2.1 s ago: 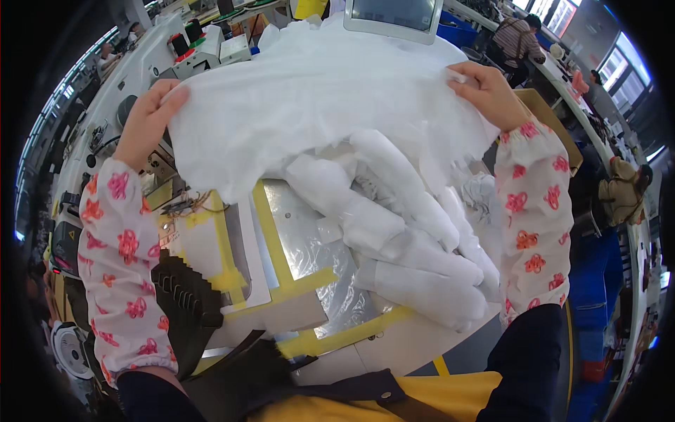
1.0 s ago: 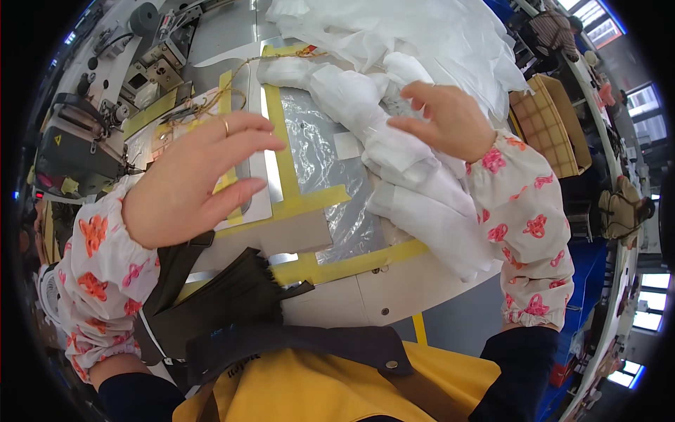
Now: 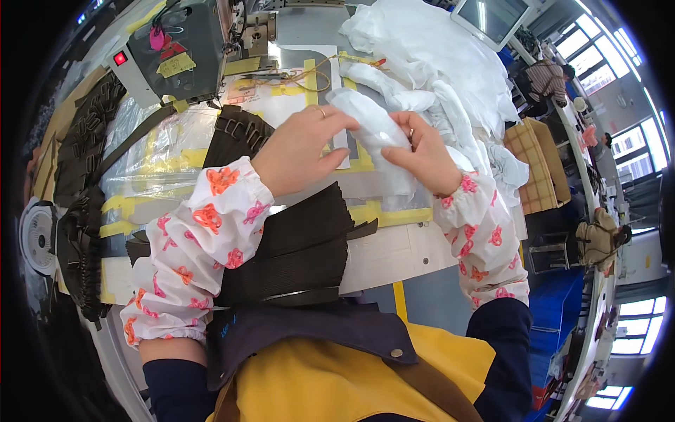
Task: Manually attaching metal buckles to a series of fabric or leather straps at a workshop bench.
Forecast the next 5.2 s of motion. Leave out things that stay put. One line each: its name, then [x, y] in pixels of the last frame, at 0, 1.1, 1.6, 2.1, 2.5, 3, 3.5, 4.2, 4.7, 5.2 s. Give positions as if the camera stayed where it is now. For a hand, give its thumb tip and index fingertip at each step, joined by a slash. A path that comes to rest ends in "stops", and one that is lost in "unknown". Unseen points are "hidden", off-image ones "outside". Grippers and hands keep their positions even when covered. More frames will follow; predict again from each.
white buckle wrapping sheet: [374, 132] [377, 155] [376, 162] [352, 159] [352, 165] [388, 108] [363, 116] [392, 98] [432, 84] [435, 101]
left hand: [342, 149]/[358, 117] [354, 140]/[356, 124] [356, 163]/[357, 146] [336, 160]/[321, 157] [344, 155]/[337, 161] [382, 138]/[369, 119] [327, 118]/[352, 94] [343, 137]/[370, 124] [344, 130]/[376, 120] [344, 138]/[363, 128]
right hand: [389, 151]/[385, 122] [391, 143]/[366, 141] [389, 136]/[368, 125] [352, 165]/[353, 121] [355, 155]/[349, 127] [413, 116]/[406, 99] [388, 131]/[407, 91] [446, 22]/[445, 41] outside/[509, 16] [509, 47]/[525, 42]

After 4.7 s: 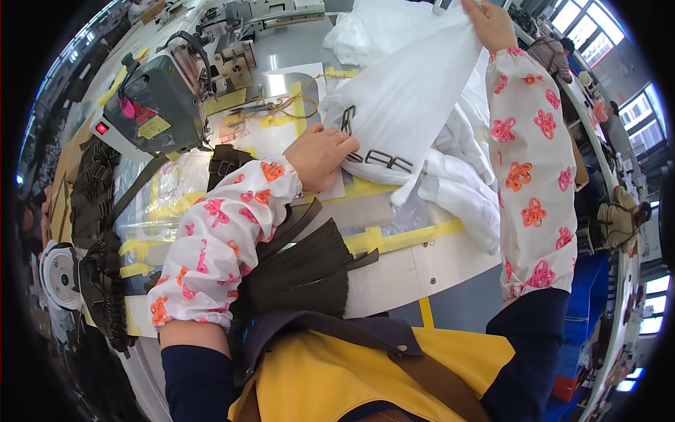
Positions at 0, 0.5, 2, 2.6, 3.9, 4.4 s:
white buckle wrapping sheet: [406, 105] [415, 120] [425, 122] [423, 129] [371, 134] [371, 134]
metal slider buckle: hidden [345, 174] [367, 214] [384, 147] hidden hidden
dark olive webbing strap: hidden hidden hidden hidden [291, 238] [305, 212]
left hand: [331, 164]/[359, 150] [332, 171]/[349, 159] [366, 216]/[369, 202] [372, 150]/[377, 135] [274, 251]/[275, 241] [302, 212]/[302, 203]
right hand: outside/[475, 13] [482, 45]/[498, 36] [389, 199]/[391, 184] [384, 241]/[380, 225] [394, 140]/[392, 129] [395, 136]/[395, 128]

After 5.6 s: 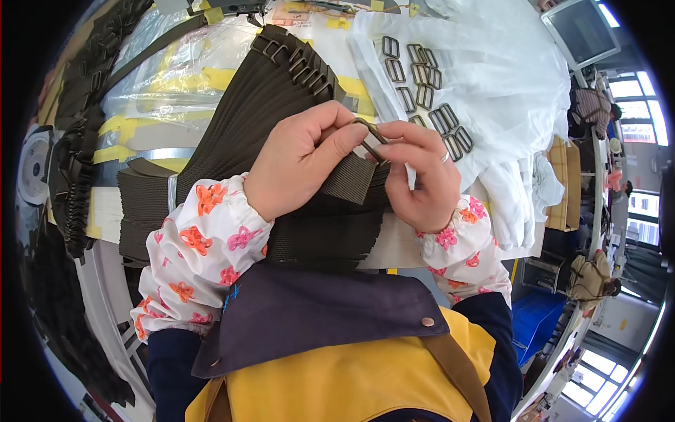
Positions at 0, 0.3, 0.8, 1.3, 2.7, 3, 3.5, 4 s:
metal slider buckle: [369, 139] [372, 126] [348, 152] [322, 129] [328, 94] stops
metal slider buckle: [463, 139] [463, 139] [463, 139] [463, 139] [460, 140] [461, 138] [398, 141] [359, 161]
dark olive webbing strap: [346, 177] [354, 165] [334, 157] [329, 158] [315, 110] stops
dark olive webbing strap: hidden hidden hidden hidden [356, 147] [360, 138] [361, 148] [368, 159]
left hand: [363, 140]/[360, 144] [360, 123]/[348, 128] [336, 108]/[324, 123] [315, 157]/[308, 148] [329, 138]/[327, 128] [345, 138]/[342, 130] [346, 135]/[351, 129] [342, 151]/[348, 134]
right hand: [388, 161]/[387, 153] [382, 136]/[380, 129] [356, 142]/[346, 138] [317, 135]/[323, 132] [454, 157]/[457, 147] [471, 137]/[468, 129] [409, 147]/[400, 126] [352, 140]/[349, 126]

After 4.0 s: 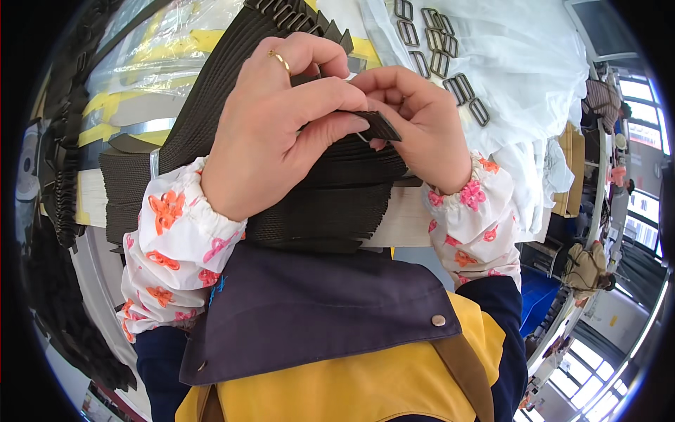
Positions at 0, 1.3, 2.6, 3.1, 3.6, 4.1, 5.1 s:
metal slider buckle: [364, 127] [337, 61] stops
metal slider buckle: [479, 112] [475, 104] [434, 135] [393, 122] [343, 116] [347, 81] hidden
metal slider buckle: hidden hidden hidden hidden [474, 103] [462, 98] [441, 90]
dark olive webbing strap: [374, 124] [298, 80] [298, 80] hidden hidden hidden hidden
dark olive webbing strap: hidden [368, 126] [390, 132] [400, 119] [318, 123] [332, 75] hidden
dark olive webbing strap: hidden hidden hidden hidden hidden [355, 128] [378, 83]
left hand: [343, 113]/[351, 93] [345, 129]/[346, 120] [388, 113]/[390, 110] [371, 105]/[375, 93] [313, 106]/[300, 103] [343, 91]/[337, 80] [361, 78]/[365, 67]
right hand: [356, 102]/[352, 86] [477, 111]/[482, 103] [432, 106]/[414, 110] [379, 99]/[371, 94] [338, 106]/[340, 113] [411, 77]/[415, 69] [450, 88]/[444, 90]

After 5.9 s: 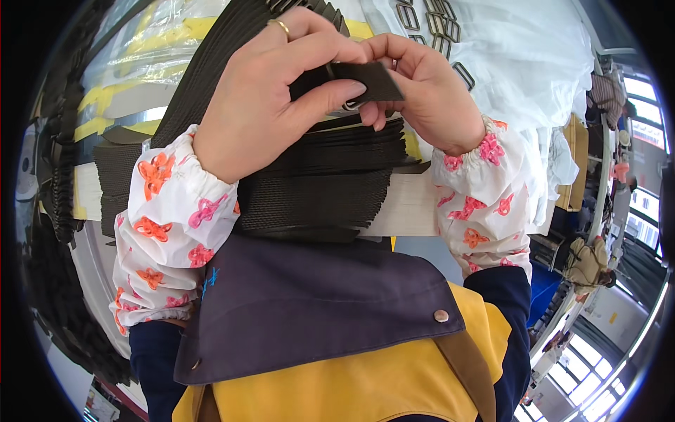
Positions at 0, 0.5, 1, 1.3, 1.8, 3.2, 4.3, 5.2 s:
metal slider buckle: [346, 89] [316, 95] [333, 84] [342, 72] [342, 72] [342, 72] hidden hidden
metal slider buckle: hidden hidden hidden hidden hidden [426, 37] [436, 50] [355, 64]
dark olive webbing strap: [364, 80] [299, 110] [346, 66] [292, 88] [292, 88] [292, 88] hidden hidden
dark olive webbing strap: hidden hidden hidden hidden hidden hidden [354, 84] [336, 72]
left hand: [339, 83]/[350, 55] [295, 96]/[288, 86] [324, 101]/[321, 71] [249, 103]/[244, 60] [229, 121]/[228, 60] [225, 80]/[209, 52] [349, 82]/[348, 76] [317, 63]/[321, 59]
right hand: [361, 65]/[349, 65] [320, 96]/[325, 96] [364, 67]/[364, 59] [408, 84]/[413, 70] unknown

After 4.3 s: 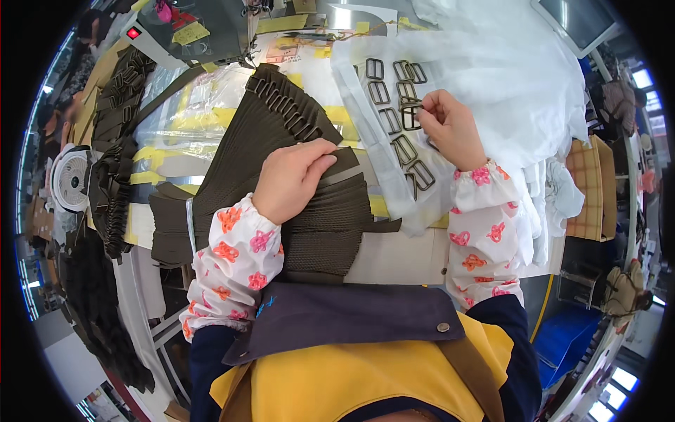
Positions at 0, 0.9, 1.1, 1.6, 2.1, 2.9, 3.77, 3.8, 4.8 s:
metal slider buckle: [412, 116] [333, 148] [333, 156] [327, 174] [313, 174] [301, 170] [314, 171] [319, 157] [310, 147]
metal slider buckle: hidden [408, 105] [408, 105] [408, 105] [408, 105] [408, 105] [408, 105] [408, 105] [414, 133]
dark olive webbing strap: [340, 161] [316, 157] [320, 167] [306, 176] [308, 191] [305, 185] [327, 157] [337, 144] [293, 151]
left hand: [332, 162]/[334, 156] [301, 153]/[305, 148] [305, 153]/[311, 149] [313, 174]/[311, 158] [300, 173]/[298, 169] [293, 185]/[292, 171] [316, 172]/[305, 153] [314, 171]/[305, 148] [335, 178]/[333, 170]
right hand: [418, 114]/[424, 114] [335, 141]/[330, 124] [337, 143]/[332, 129] [327, 163]/[321, 157] [312, 177]/[316, 178] [303, 170]/[307, 168] [347, 151]/[349, 144] [352, 147]/[354, 141] [422, 134]/[416, 127]

